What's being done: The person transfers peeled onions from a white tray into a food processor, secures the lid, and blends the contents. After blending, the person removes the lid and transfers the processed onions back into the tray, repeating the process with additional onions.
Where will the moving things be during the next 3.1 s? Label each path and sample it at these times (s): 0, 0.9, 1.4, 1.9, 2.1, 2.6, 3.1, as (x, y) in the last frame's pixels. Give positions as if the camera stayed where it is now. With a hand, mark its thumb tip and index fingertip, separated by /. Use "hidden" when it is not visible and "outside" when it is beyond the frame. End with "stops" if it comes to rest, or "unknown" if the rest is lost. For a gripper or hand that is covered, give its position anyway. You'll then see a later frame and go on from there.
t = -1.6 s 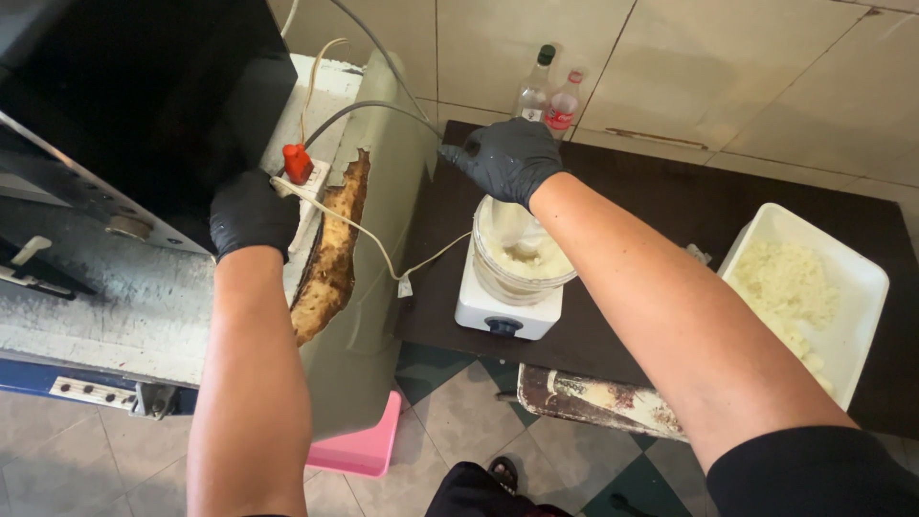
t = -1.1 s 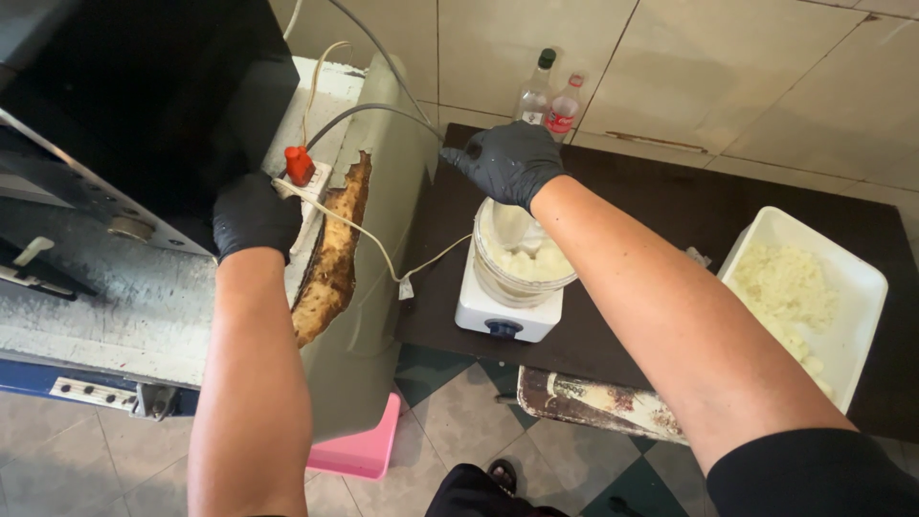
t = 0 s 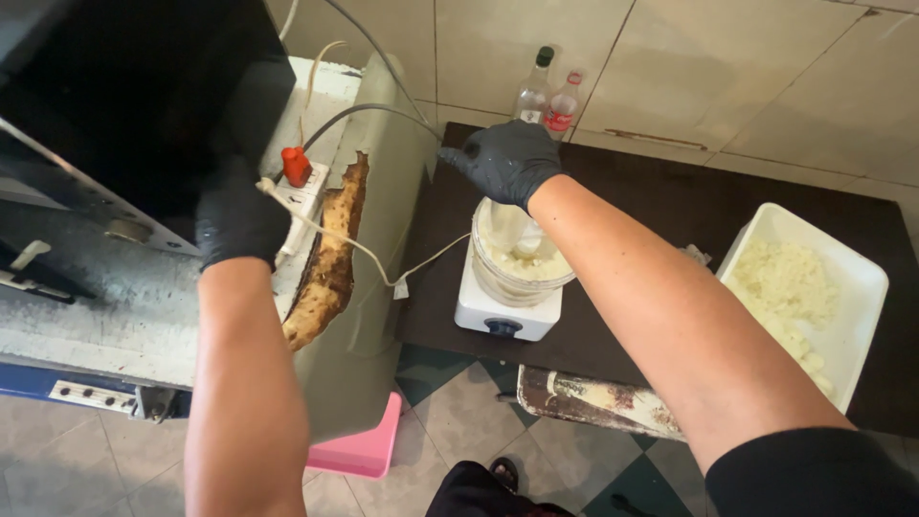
white power plug with cord: (266, 187) (317, 256) stops
clear food processor lid with feed tube: (520, 238) (523, 235) (525, 236) (539, 217) stops
left hand: (262, 196)/(252, 185) (309, 187)/(311, 161) (313, 195)/(319, 172) (435, 243)/(448, 210) (486, 257)/(486, 180) (534, 227)/(501, 157) (528, 223)/(509, 156)
right hand: (440, 154)/(471, 165) (443, 146)/(468, 160) (441, 142)/(460, 142) (616, 224)/(625, 204) (620, 275)/(638, 242) (615, 259)/(621, 238) (612, 268)/(616, 239)

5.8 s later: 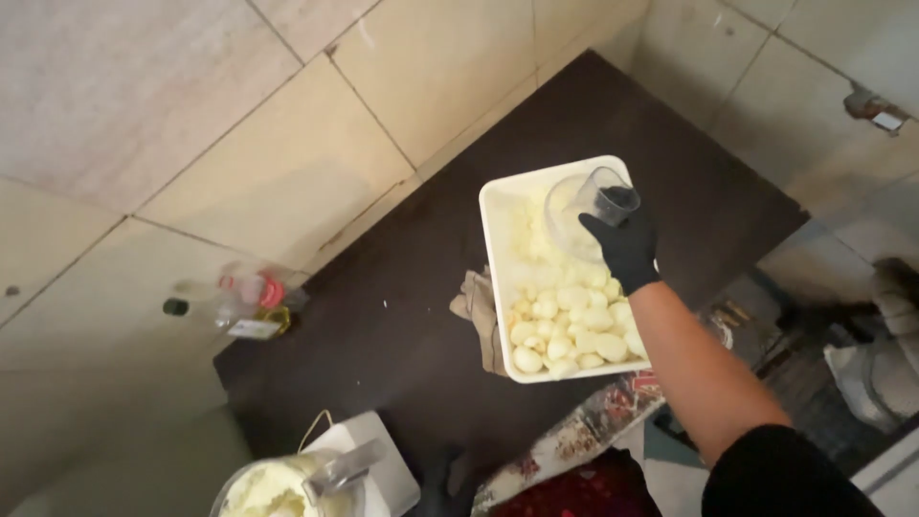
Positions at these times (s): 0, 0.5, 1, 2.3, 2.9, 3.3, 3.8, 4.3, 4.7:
clear food processor lid with feed tube: (592, 213) (631, 205) (623, 205) (414, 329) stops
clear food processor bowl with handle: (284, 491) (284, 491) (284, 491) (284, 491) outside (301, 512) outside outside (281, 499)
food processor blade with white hub: outside outside outside outside outside outside outside outside (266, 511)
right hand: (585, 218)/(615, 196) (660, 184)/(663, 187) (646, 203)/(660, 198) (378, 459)/(357, 418) outside outside outside outside outside

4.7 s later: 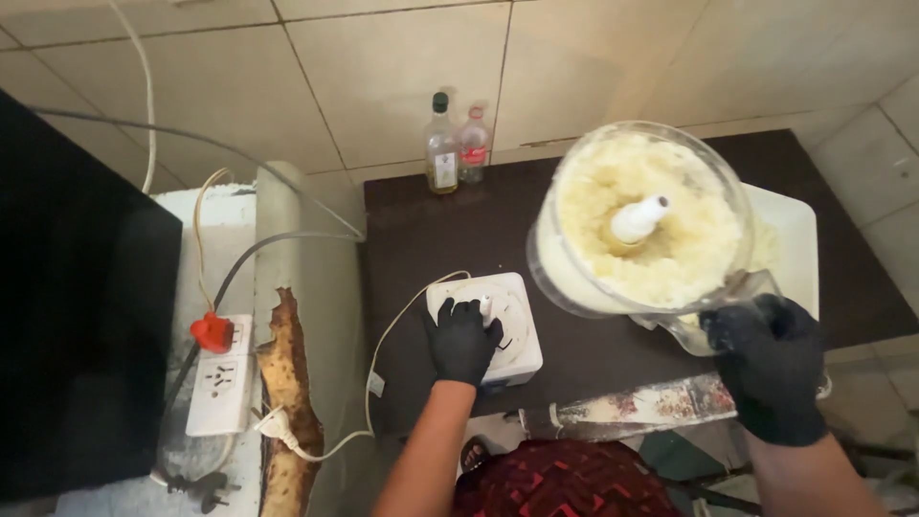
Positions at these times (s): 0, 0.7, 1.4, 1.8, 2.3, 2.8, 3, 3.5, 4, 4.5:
clear food processor bowl with handle: (642, 223) (830, 307) (846, 284) (886, 253) (893, 243) (907, 233) (896, 225) (887, 221) (858, 220) (834, 208)
food processor blade with white hub: (636, 221) (827, 296) (842, 276) (881, 249) (870, 245) (859, 240) (862, 225) (788, 218) (725, 239) (717, 238)
left hand: (492, 322)/(477, 313) (492, 324)/(474, 306) (491, 333)/(461, 303) (496, 316)/(483, 300) (852, 251)/(844, 229) (868, 231)/(829, 230) (875, 211)/(830, 216) (776, 206)/(759, 234) (696, 240)/(710, 259) (693, 246)/(705, 267)
right hand: (724, 305)/(729, 332) (866, 389)/(856, 394) (886, 349)/(879, 371) outside (917, 281)/outside outside outside (893, 226)/(894, 221) (808, 211)/(831, 210) (772, 197)/(790, 193)

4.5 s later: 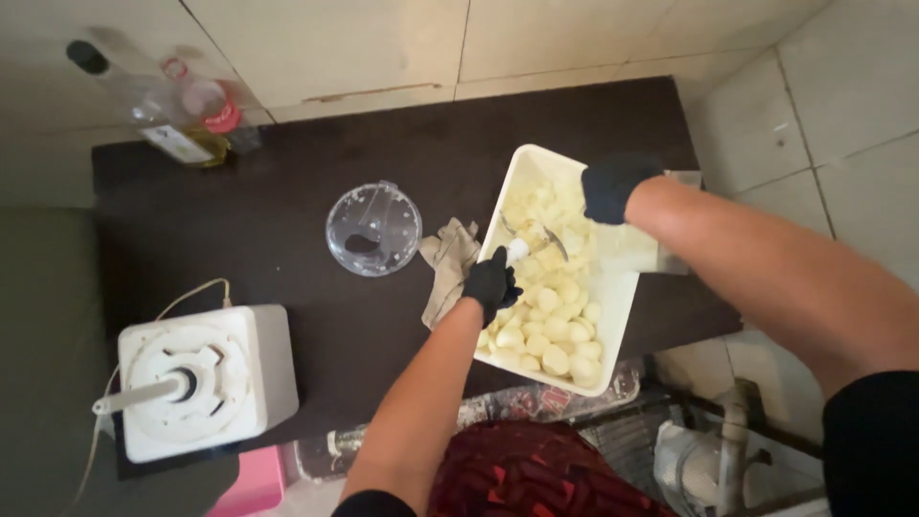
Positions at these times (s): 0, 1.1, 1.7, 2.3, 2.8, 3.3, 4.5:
clear food processor bowl with handle: (636, 230) (639, 228) (642, 257) (615, 267) (644, 261) (680, 238) (603, 226)
food processor blade with white hub: (530, 241) (534, 243) (621, 242) (644, 276) (650, 262) (487, 269) (473, 294)
left hand: (504, 248)/(516, 274) (511, 245)/(515, 272) (599, 240)/(571, 254) (633, 282)/(629, 274) (637, 265)/(635, 237) (461, 274)/(448, 273) (447, 305)/(450, 306)
right hand: (578, 206)/(600, 200) (613, 213)/(632, 194) (697, 309)/(709, 289) (660, 337)/(682, 320) (678, 321)/(697, 311) (678, 249)/(691, 234) (579, 261)/(623, 239)

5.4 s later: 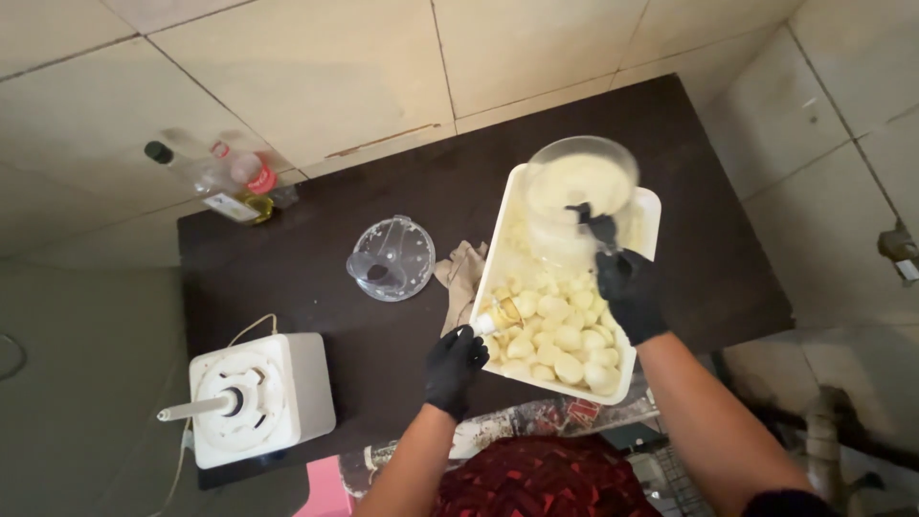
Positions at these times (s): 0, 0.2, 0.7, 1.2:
clear food processor bowl with handle: (577, 200) (556, 199) (546, 219) (544, 210)
right hand: (598, 257)/(607, 282) (571, 264)/(581, 280) (568, 267)/(584, 289) (566, 261)/(580, 283)

